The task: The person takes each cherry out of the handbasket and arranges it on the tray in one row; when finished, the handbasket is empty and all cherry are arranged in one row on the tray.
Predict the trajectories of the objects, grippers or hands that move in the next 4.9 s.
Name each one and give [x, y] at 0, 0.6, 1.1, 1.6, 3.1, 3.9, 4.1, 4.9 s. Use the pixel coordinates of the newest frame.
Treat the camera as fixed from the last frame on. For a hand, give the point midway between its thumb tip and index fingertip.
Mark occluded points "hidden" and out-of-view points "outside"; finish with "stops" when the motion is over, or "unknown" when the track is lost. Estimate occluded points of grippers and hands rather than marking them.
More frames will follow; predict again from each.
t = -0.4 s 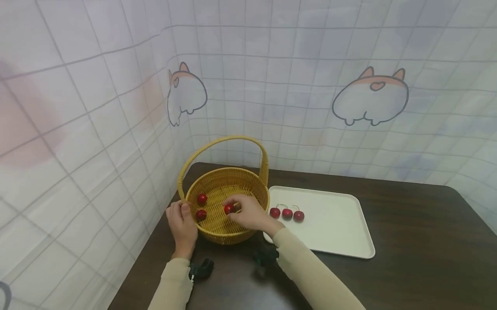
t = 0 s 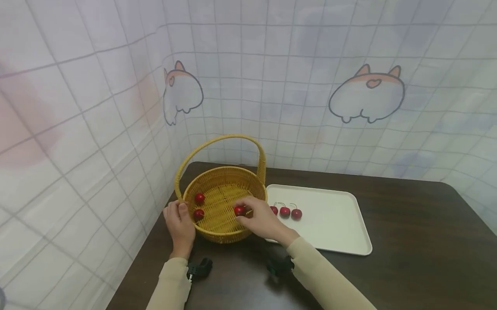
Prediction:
dark red cherry: [239, 210] [268, 210] [287, 212] [307, 206] [310, 214] stops
right hand: [234, 210] [261, 210] [281, 211] [301, 204] [306, 212] stops

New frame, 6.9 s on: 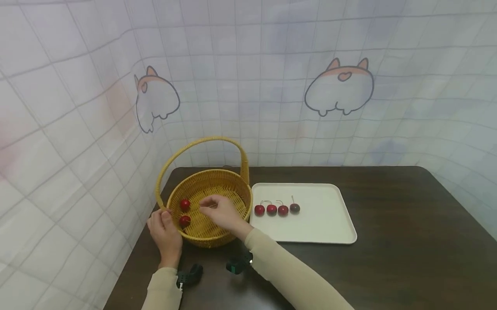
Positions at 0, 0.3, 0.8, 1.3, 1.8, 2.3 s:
red cherry: [185, 221] [185, 221] [185, 221] [187, 225] [192, 224] [209, 207]
right hand: [202, 205] [192, 209] [186, 216] [187, 226] [190, 223] [204, 207]

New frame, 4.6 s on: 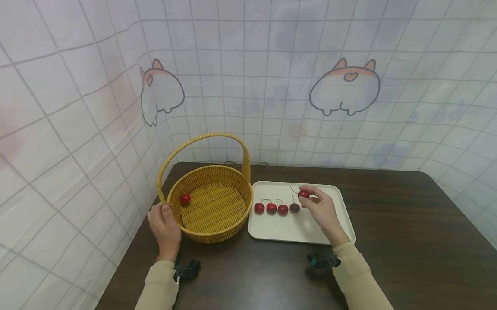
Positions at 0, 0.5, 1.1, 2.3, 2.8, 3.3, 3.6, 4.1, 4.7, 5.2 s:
red cherry: [304, 195] [310, 197] [310, 201] [306, 208] stops
right hand: [297, 191] [305, 194] [305, 199] [301, 206] [301, 206] [303, 204] [309, 198] [282, 196] [238, 186] [210, 188]

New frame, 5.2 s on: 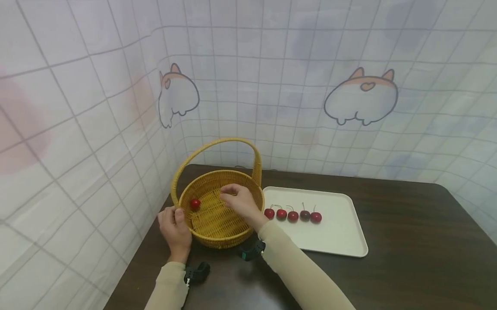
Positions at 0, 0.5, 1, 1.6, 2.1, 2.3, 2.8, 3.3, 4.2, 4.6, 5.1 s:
red cherry: [195, 204] [195, 204] [195, 204] [194, 209] [195, 220] [196, 221] [202, 219] [230, 221] [226, 221] [224, 221] [235, 207]
right hand: [221, 192] [210, 193] [199, 198] [194, 207] [195, 217] [196, 220] [201, 212] [226, 206] [224, 230] [220, 223] [232, 208]

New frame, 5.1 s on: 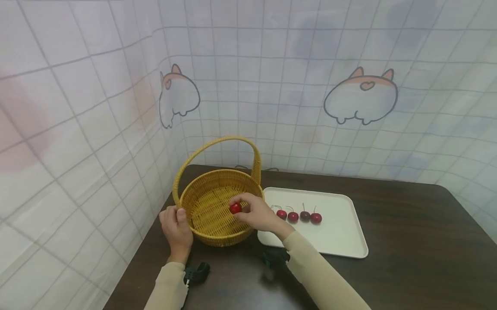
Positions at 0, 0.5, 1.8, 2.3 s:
red cherry: [235, 208] [267, 205] [333, 213] [330, 218]
right hand: [232, 208] [263, 204] [327, 210] [325, 215]

